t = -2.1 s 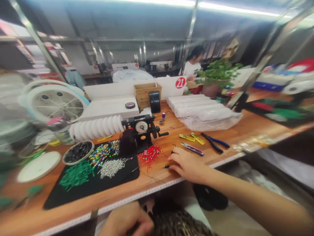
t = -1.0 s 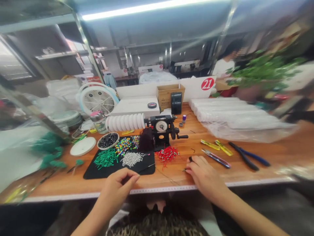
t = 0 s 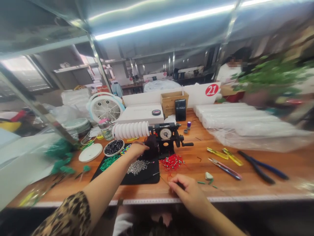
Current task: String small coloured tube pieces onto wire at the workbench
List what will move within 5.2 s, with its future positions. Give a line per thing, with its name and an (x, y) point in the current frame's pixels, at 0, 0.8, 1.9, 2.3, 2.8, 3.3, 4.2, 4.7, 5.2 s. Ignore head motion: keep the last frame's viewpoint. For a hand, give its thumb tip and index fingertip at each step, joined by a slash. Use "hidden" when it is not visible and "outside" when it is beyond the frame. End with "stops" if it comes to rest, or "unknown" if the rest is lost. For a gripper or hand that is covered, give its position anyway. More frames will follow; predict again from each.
thin brown wire: (167, 182) (174, 175) (164, 170) (162, 171) (164, 172) (173, 173) (176, 174) (178, 170) (180, 168)
left hand: (150, 147)/(146, 150) (181, 186)/(179, 185) (162, 167)/(163, 168) (164, 168)/(160, 179) (165, 170)/(160, 181) (175, 169)/(172, 183) (179, 174)/(180, 188) (177, 164)/(176, 167) (182, 167)/(183, 169)
right hand: (171, 182)/(172, 191) (172, 172)/(170, 181) (168, 171)/(166, 177) (166, 175)/(164, 182) (166, 174)/(165, 182) (175, 173)/(179, 184) (178, 174)/(181, 184) (181, 173)/(183, 178) (181, 168)/(181, 171)

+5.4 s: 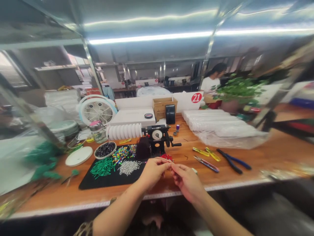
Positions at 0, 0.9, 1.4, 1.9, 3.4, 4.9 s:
thin brown wire: (171, 167) (171, 167) (161, 170) (160, 173) (157, 181) (151, 171)
left hand: (172, 164)/(173, 166) (170, 159)/(171, 165) (153, 153)/(151, 153) (146, 158)/(147, 159) (157, 178)/(157, 185) (149, 168)/(149, 168)
right hand: (171, 164)/(171, 169) (172, 168)/(173, 173) (168, 174)/(170, 182) (169, 177)/(172, 186) (155, 184)/(159, 191) (151, 173)/(153, 179)

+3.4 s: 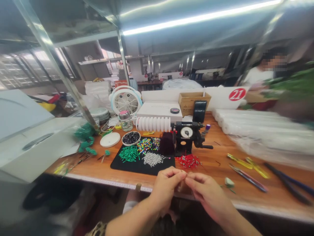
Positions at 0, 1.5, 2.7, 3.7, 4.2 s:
thin brown wire: (185, 177) (179, 165) (183, 167) (189, 166) (187, 167)
left hand: (187, 174)/(185, 181) (177, 162)/(176, 162) (180, 167)/(177, 164) (185, 166)/(187, 167) (183, 168)/(187, 169)
right hand: (184, 179)/(186, 187) (180, 167)/(181, 173) (185, 162)/(182, 165) (195, 167)/(189, 170) (192, 169)/(185, 169)

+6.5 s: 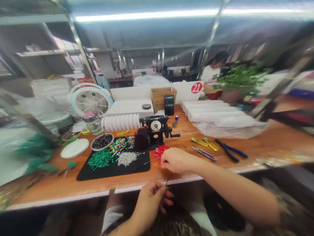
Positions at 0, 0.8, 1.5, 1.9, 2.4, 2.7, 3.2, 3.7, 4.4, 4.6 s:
thin brown wire: (167, 180) (163, 171) (161, 172) stops
left hand: (169, 186)/(166, 192) (162, 176)/(161, 182) (160, 178)/(156, 183) (158, 176)/(154, 183) (161, 176)/(157, 181) (163, 174)/(157, 180) (161, 175)/(156, 179) (161, 171)/(157, 176) (162, 176)/(158, 182) (161, 177)/(158, 181)
right hand: (166, 166)/(167, 170) (167, 199)/(164, 203) (170, 170)/(166, 174) (167, 171)/(164, 173) (166, 167)/(163, 171) (168, 167)/(163, 171) (168, 166)/(164, 170) (161, 173)/(161, 171) (161, 174)/(158, 177) (162, 172)/(161, 177)

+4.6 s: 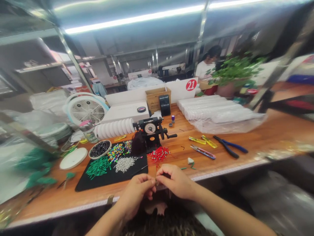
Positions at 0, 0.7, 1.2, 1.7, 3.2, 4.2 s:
thin brown wire: (157, 176) (157, 177) (160, 175) (159, 176) (150, 178) (145, 170)
left hand: (158, 182)/(155, 187) (160, 181)/(158, 186) (165, 185)/(165, 179) (162, 182)/(160, 186) (150, 180)/(150, 184) (145, 178)/(148, 180)
right hand: (159, 176)/(158, 181) (161, 178)/(161, 182) (165, 175)/(165, 181) (164, 177)/(164, 182) (161, 181)/(158, 182) (149, 168)/(147, 172)

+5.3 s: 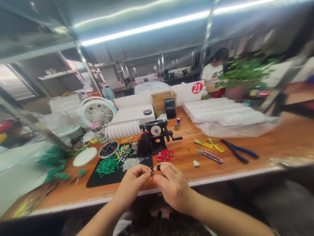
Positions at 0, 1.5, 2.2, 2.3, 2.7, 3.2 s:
thin brown wire: (152, 172) (149, 167) (148, 168) (147, 169) (146, 176) (146, 169)
left hand: (152, 174)/(150, 178) (147, 173)/(149, 177) (145, 179)/(152, 176) (146, 177)/(150, 178) (146, 175)/(144, 180) (145, 177)/(148, 179)
right hand: (159, 180)/(155, 181) (151, 163)/(151, 164) (148, 163)/(146, 168) (149, 163)/(147, 166) (150, 182)/(147, 184) (148, 163)/(147, 166)

